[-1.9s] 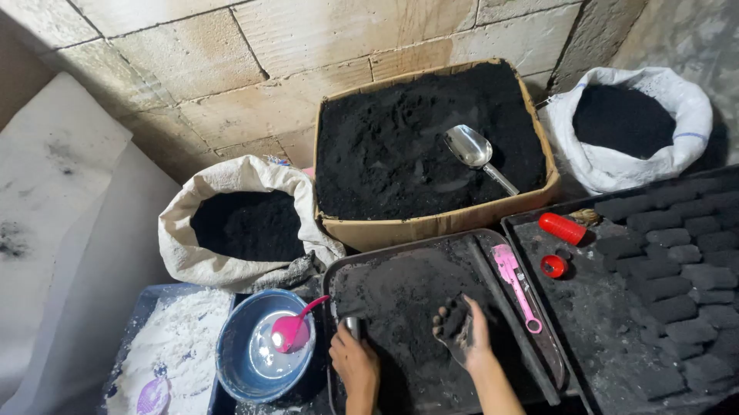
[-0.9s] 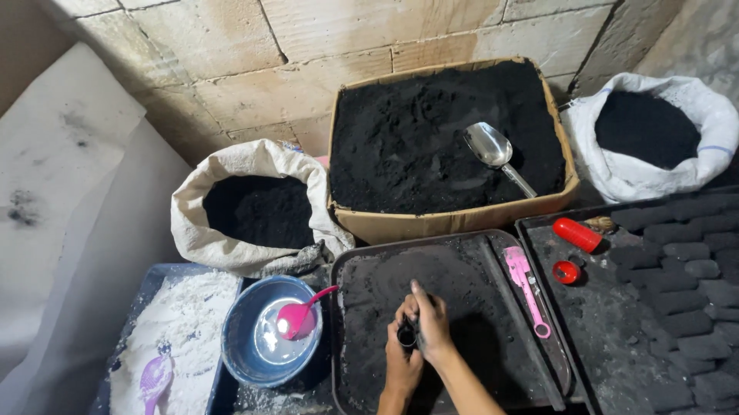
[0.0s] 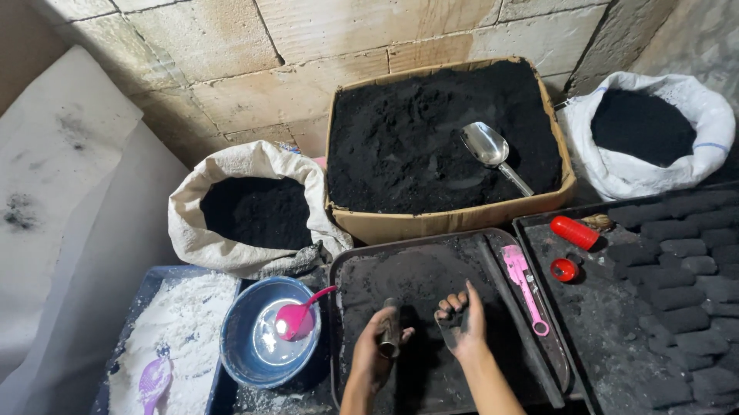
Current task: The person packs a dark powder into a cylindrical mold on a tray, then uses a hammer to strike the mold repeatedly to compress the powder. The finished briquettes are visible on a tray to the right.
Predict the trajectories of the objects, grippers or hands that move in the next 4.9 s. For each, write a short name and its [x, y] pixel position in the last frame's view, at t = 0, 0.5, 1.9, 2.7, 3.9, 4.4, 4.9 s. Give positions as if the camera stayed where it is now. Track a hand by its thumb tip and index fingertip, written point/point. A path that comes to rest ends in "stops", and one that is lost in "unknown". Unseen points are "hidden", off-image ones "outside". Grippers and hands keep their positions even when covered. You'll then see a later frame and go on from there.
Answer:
small metal cylindrical mold: [390, 331] [379, 338] [429, 304] [344, 342] [347, 320] [343, 325] [365, 324]
left hand: [385, 322]/[393, 310] [401, 356]/[388, 329] [437, 320]/[417, 298] [353, 344]/[340, 328] [356, 321]/[340, 306] [351, 325]/[341, 307] [375, 330]/[356, 311]
right hand: [467, 282]/[465, 303] [463, 284]/[466, 309] [488, 286]/[489, 309] [409, 332]/[415, 302] [374, 329]/[366, 305] [367, 337]/[364, 312] [376, 355]/[372, 325]

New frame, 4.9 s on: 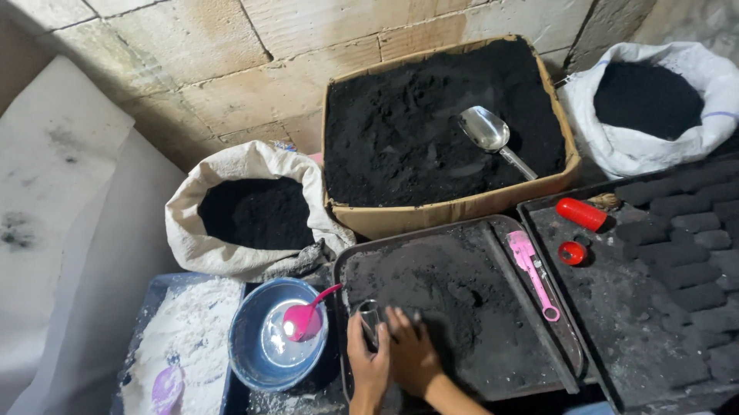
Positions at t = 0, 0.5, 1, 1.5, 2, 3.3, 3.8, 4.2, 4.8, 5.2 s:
small metal cylindrical mold: [371, 323] [385, 333] [382, 331] [410, 334] [408, 336] [407, 336] [408, 335] [406, 337] [403, 332] [410, 332]
left hand: [382, 328]/[361, 310] [395, 337]/[388, 323] [394, 336]/[377, 316] [422, 321]/[416, 327] [420, 321]/[415, 334] [419, 320]/[415, 333] [414, 332]/[415, 327] [418, 327]/[417, 320] stops
right hand: [384, 352]/[378, 322] [397, 366]/[389, 332] [425, 327]/[438, 283] [436, 298]/[443, 291] [468, 262]/[460, 278] [439, 305]/[454, 319] [431, 279]/[429, 310] [403, 297]/[403, 332] [393, 312]/[384, 325] [422, 306]/[413, 297]

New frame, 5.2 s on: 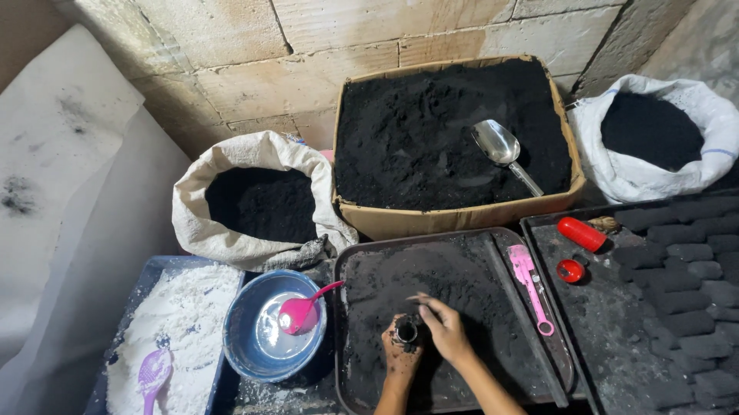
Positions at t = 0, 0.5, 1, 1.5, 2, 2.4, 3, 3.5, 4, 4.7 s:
right hand: [422, 308]/[413, 298] [422, 304]/[419, 282] [441, 358]/[441, 346] [443, 344]/[461, 357] [446, 302]/[439, 314] [423, 287]/[422, 321] [425, 309]/[418, 297] [439, 348]/[421, 313] [410, 311]/[399, 296] [405, 309]/[400, 279]

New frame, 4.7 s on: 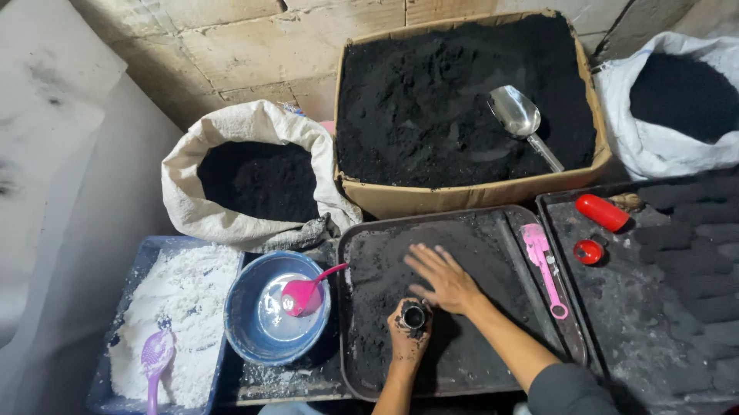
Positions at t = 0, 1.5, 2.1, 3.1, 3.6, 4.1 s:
small metal cylindrical mold: [413, 317] [407, 318] [412, 315] [416, 318] [421, 318] [461, 319]
left hand: [423, 302]/[422, 308] [422, 309]/[419, 305] [423, 298]/[422, 309] [416, 316]/[416, 310] [396, 344]/[382, 319] [400, 307]/[367, 290]
right hand: [410, 288]/[406, 258] [408, 288]/[412, 319] [437, 372]/[462, 298] [405, 329]/[404, 302] [410, 327]/[415, 301] [446, 327]/[453, 305]

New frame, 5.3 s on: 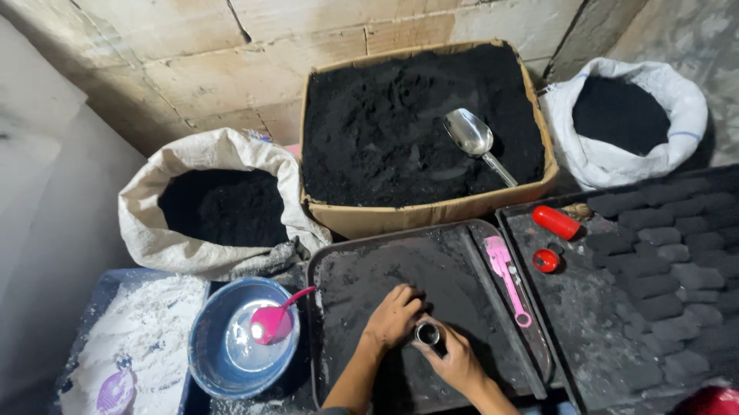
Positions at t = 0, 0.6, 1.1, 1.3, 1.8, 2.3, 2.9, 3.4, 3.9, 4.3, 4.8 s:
small metal cylindrical mold: [431, 337] [429, 335] [430, 336] [432, 337] [437, 342] [437, 342] [429, 335] [429, 335] [427, 335] [400, 358] [380, 371]
left hand: [425, 315]/[422, 305] [422, 310]/[405, 319] [384, 280]/[398, 304] [389, 285]/[408, 320] [418, 292]/[424, 329] [429, 304]/[429, 336] [414, 320]/[426, 306] [429, 331]/[441, 321] [437, 342]/[436, 328] [415, 351]/[410, 350] [395, 359]/[392, 360]
right hand: [417, 345]/[422, 322] [415, 343]/[421, 322] [427, 342]/[424, 323] [424, 346]/[426, 323] [430, 342]/[426, 316] [428, 346]/[430, 316] [430, 343]/[425, 319] [425, 345]/[427, 324] [444, 364]/[438, 325] [429, 374]/[445, 314] [368, 320]/[359, 297]

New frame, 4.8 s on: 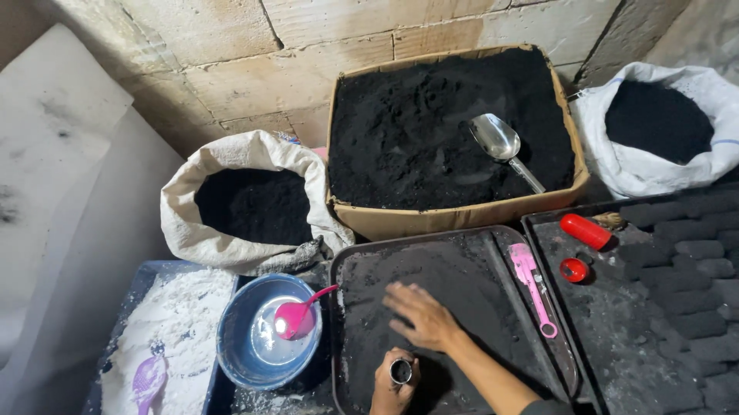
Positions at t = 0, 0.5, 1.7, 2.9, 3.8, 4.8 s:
small metal cylindrical mold: [401, 372] [399, 371] [401, 371] [400, 374] [399, 372] [427, 353]
left hand: [416, 362]/[412, 362] [416, 360]/[412, 363] [417, 359]/[412, 362] [416, 362]/[411, 366] [415, 361]/[409, 366] [436, 364]/[432, 335]
right hand: [389, 322]/[380, 299] [429, 355]/[421, 346] [456, 318]/[479, 284] [450, 301]/[445, 275] [450, 320]/[444, 301] [436, 323]/[427, 307]

